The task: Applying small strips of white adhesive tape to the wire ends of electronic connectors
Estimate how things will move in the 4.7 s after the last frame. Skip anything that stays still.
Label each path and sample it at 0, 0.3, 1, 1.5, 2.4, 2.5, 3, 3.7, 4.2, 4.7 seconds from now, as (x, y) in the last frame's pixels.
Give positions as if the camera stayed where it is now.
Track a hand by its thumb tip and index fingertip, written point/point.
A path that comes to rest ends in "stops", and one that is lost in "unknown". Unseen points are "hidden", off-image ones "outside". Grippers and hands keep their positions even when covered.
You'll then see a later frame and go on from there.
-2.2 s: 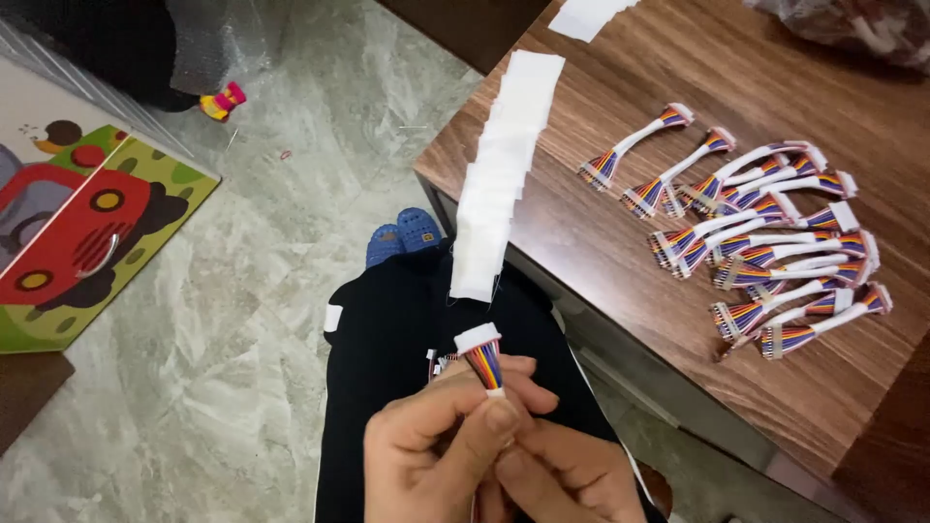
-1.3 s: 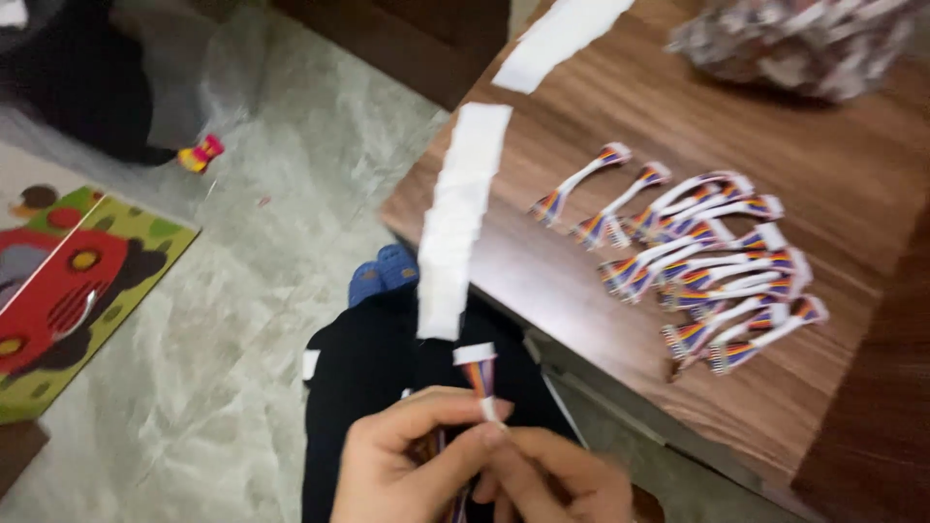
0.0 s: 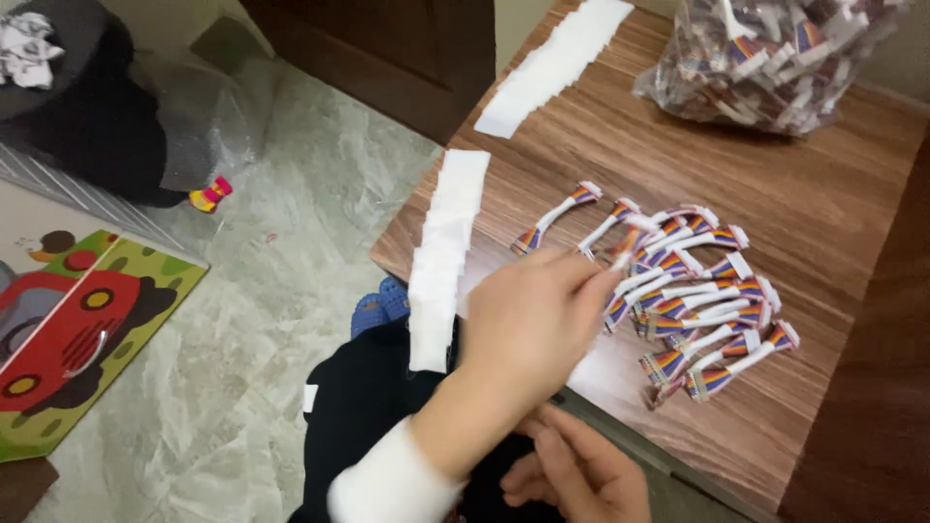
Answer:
multicolored wire harness with white connector: (616, 266) (586, 243) stops
multicolored wire harness with white connector: hidden hidden outside (462, 499) (572, 322) (568, 324) (558, 330) (516, 398) (475, 417) (465, 415)
small strip of white tape: hidden hidden hidden hidden hidden hidden hidden (433, 428) (451, 453) (448, 446)
left hand: (605, 281)/(597, 285) (515, 281)/(522, 260) outside (445, 486)/(449, 425) (416, 240)/(430, 216) (434, 237)/(448, 210) (417, 317)/(421, 305) (407, 445)/(416, 430) (473, 454)/(445, 461) (462, 446)/(436, 456)
right hand: (549, 448)/(533, 411) (558, 436)/(534, 419) outside unknown

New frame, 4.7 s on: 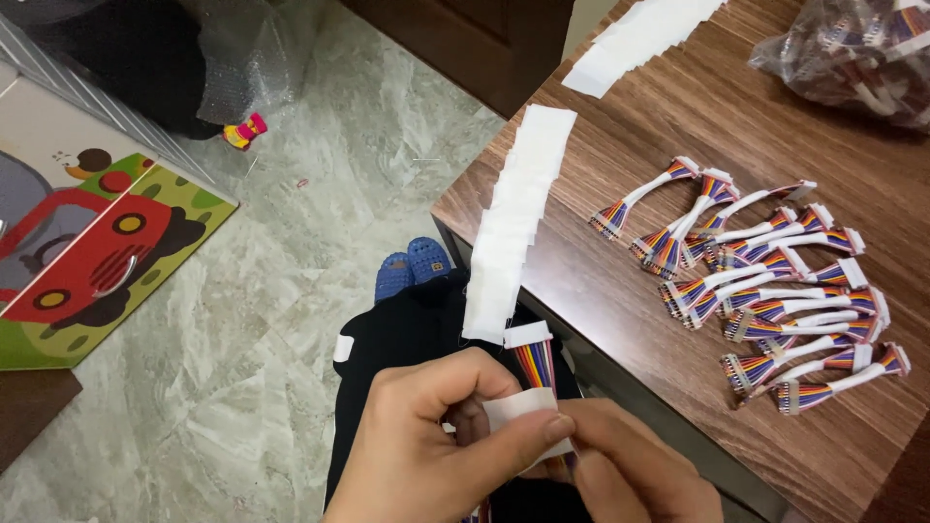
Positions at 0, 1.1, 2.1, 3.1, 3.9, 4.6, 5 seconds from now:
multicolored wire harness with white connector: (541, 392) (499, 457) (524, 502) (517, 500) (519, 486) (519, 496) (521, 505)
small strip of white tape: (527, 424) (522, 445) (532, 502) (517, 500) (519, 486) (519, 496) (521, 505)
left hand: (554, 430)/(524, 436) (500, 483)/(515, 482) outside/(491, 511) (513, 502)/(490, 497) (493, 488)/(492, 497) (505, 501)/(486, 507) (505, 508)/(506, 496)
right hand: (566, 470)/(545, 430) (544, 497)/(554, 486) (555, 515)/(547, 518) (534, 507)/(537, 494) (545, 513)/(535, 499) (537, 509)/(533, 495) (559, 516)/(540, 518)

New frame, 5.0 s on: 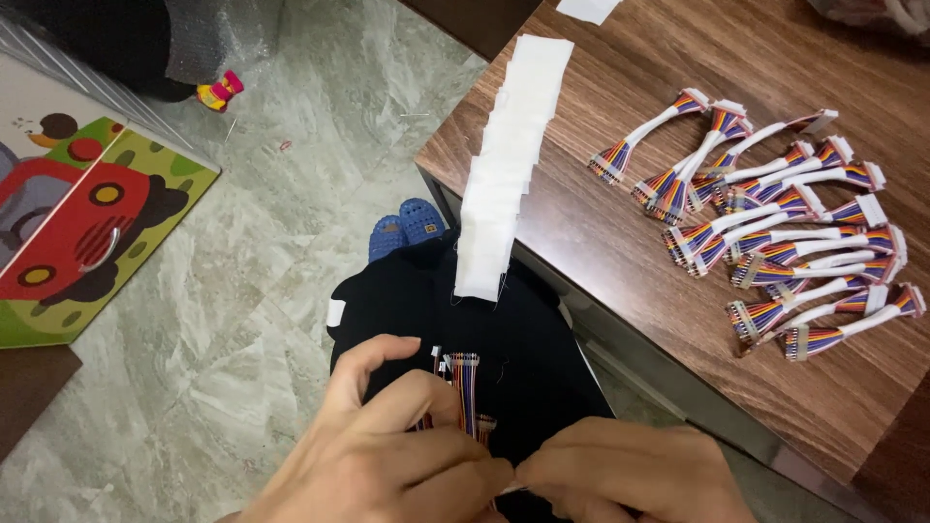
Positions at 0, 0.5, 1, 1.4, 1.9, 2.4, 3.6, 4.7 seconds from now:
multicolored wire harness with white connector: (511, 487) (513, 508) (485, 490) (504, 425) (499, 408) (498, 403) (553, 403) (780, 210)
small strip of white tape: (511, 487) (513, 508) (506, 461) (501, 430) (496, 398) (498, 400) (556, 413) (780, 210)
left hand: (494, 492)/(495, 478) (481, 490)/(490, 483) (523, 500)/(524, 467) (517, 428)/(499, 456) (517, 409)/(508, 414) (508, 418)/(513, 428) (558, 380)/(567, 333) (481, 375)/(474, 377)
right hand: (553, 496)/(533, 500) (529, 517)/(517, 506) (549, 493)/(541, 469) (533, 500)/(506, 490) (519, 457)/(526, 451) (528, 466)/(501, 445) (570, 446)/(537, 456) (589, 400)/(562, 382)

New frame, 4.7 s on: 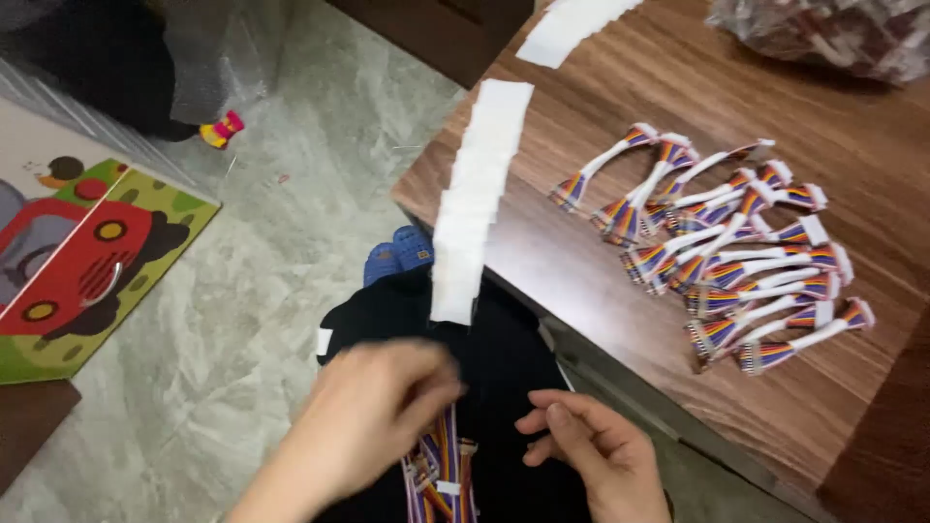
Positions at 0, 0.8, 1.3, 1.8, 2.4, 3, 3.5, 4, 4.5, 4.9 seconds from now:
multicolored wire harness with white connector: hidden (487, 453) (483, 477) (492, 471) (620, 291) (609, 319) (600, 328) (594, 324) (595, 325) (597, 304)
left hand: (447, 393)/(442, 395) (441, 491)/(422, 435) (473, 517)/(476, 512) (475, 492)/(477, 477) (443, 181)/(443, 177) (451, 122)/(457, 118) (508, 87)/(505, 97) (498, 100)/(494, 115) (494, 126)/(480, 137) (496, 120)/(493, 109)
right hand: (559, 418)/(535, 402) (503, 472)/(475, 487) (511, 518)/outside (524, 496)/(508, 495) (622, 310)/(608, 286) (606, 327)/(585, 318) (597, 331)/(574, 334) (594, 333)/(567, 332) (601, 335)/(576, 326) (599, 319)/(592, 291)

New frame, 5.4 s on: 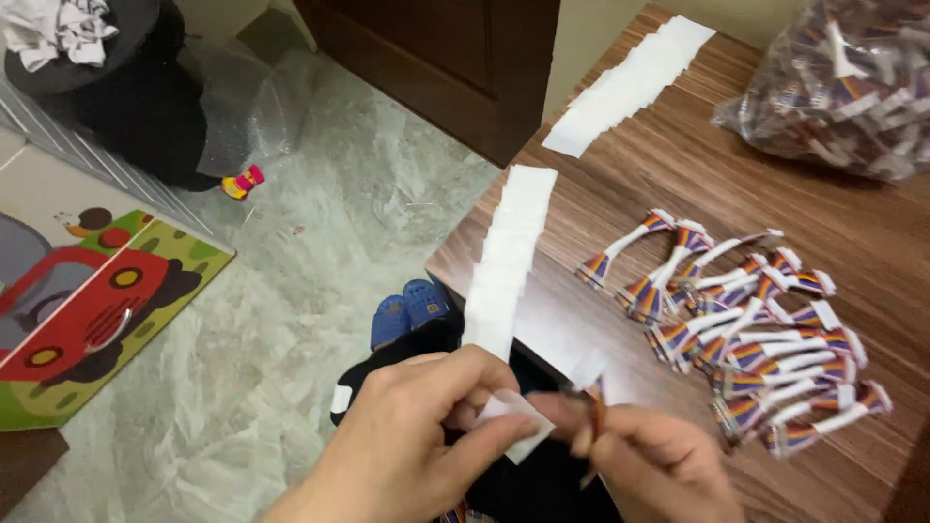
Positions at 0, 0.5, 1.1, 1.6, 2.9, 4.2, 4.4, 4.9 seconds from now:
multicolored wire harness with white connector: (597, 421) (604, 436) (560, 454) (550, 462) outside outside outside outside
small strip of white tape: (516, 423) (515, 490) outside (541, 504) (538, 508) outside outside outside
left hand: (521, 427)/(502, 412) (478, 499)/(482, 496) outside (564, 505)/(528, 506) outside outside outside outside
right hand: (604, 450)/(582, 455) (620, 469)/(571, 444) (576, 509)/(565, 468) (562, 522)/(546, 485) outside outside outside outside

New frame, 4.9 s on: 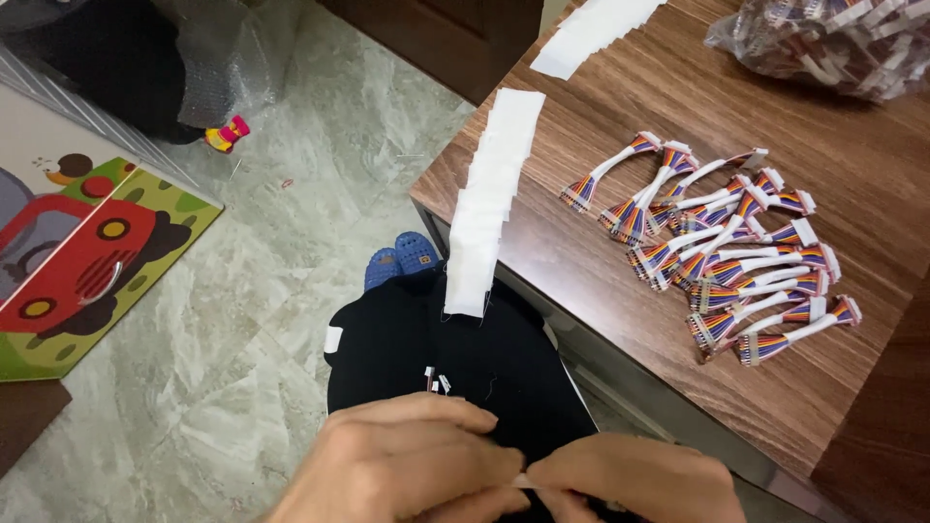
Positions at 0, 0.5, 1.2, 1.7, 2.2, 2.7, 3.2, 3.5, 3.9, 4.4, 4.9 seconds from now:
multicolored wire harness with white connector: (520, 479) (521, 482) (531, 507) (523, 469) (517, 438) (517, 420) (521, 422) (511, 424) (504, 420) (515, 416) (514, 427)
small strip of white tape: (520, 479) (521, 482) (531, 507) (527, 481) (523, 460) (515, 413) (518, 419) (511, 424) (495, 410) (510, 409) (514, 427)
left hand: (517, 494)/(502, 469) (503, 486)/(498, 486) (518, 501)/(512, 489) (542, 459)/(479, 494) (513, 430)/(514, 468) (531, 411)/(513, 451) (554, 444)/(504, 348) (493, 394)/(475, 328) (525, 421)/(472, 317) (535, 428)/(466, 298) (487, 378)/(479, 302)
right hand: (551, 500)/(545, 496) (533, 522)/(535, 491) (560, 518)/outside (520, 495)/(534, 491) (534, 504)/(509, 500) (543, 445)/(533, 443) (535, 434)/(537, 449) (531, 434)/(529, 430) (529, 444)/(527, 443) (530, 459)/(547, 464) (522, 476)/(540, 493)

